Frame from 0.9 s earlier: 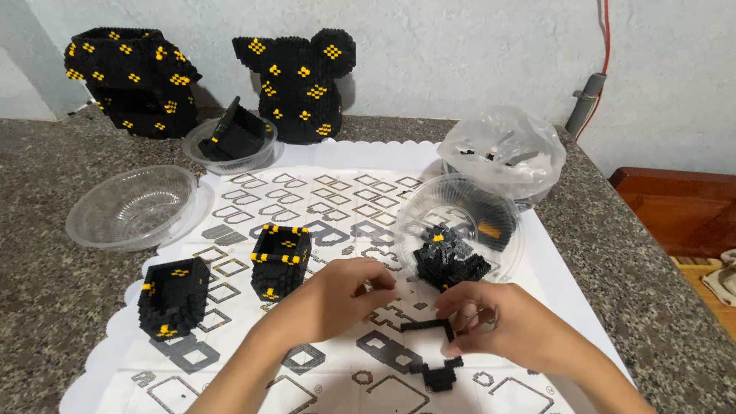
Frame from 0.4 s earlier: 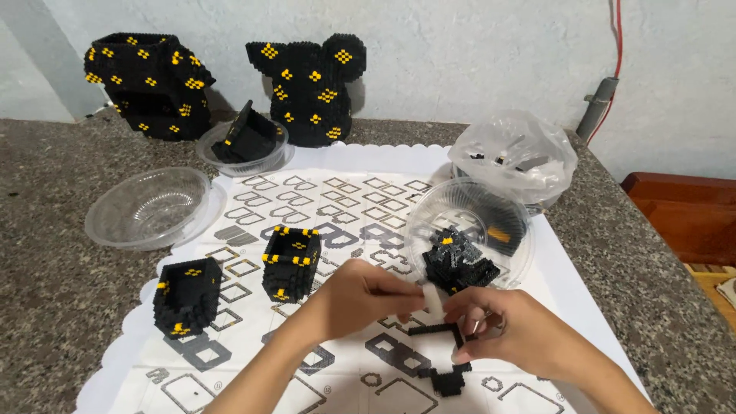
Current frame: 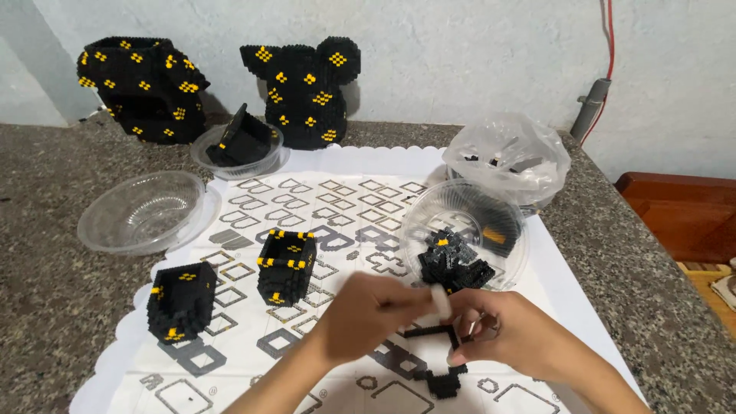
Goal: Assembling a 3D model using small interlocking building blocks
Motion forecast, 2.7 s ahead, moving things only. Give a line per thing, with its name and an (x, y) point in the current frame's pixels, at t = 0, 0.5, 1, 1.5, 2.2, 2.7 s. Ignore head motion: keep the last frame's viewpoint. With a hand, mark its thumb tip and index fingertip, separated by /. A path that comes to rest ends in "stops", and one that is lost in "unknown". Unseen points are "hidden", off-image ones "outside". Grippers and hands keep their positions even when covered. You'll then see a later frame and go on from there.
small white plastic tool: (440, 302) (430, 309) (423, 317) (420, 302) hidden hidden
left hand: (430, 307)/(428, 317) (429, 311)/(425, 327) (416, 323)/(420, 329) (412, 310)/(413, 312) (400, 302)/(401, 301) (403, 306)/(401, 312)
right hand: (450, 364)/(445, 324) (451, 364)/(440, 320) (448, 362)/(437, 318) (448, 360)/(437, 316) (448, 335)/(447, 326) (445, 327)/(440, 318)

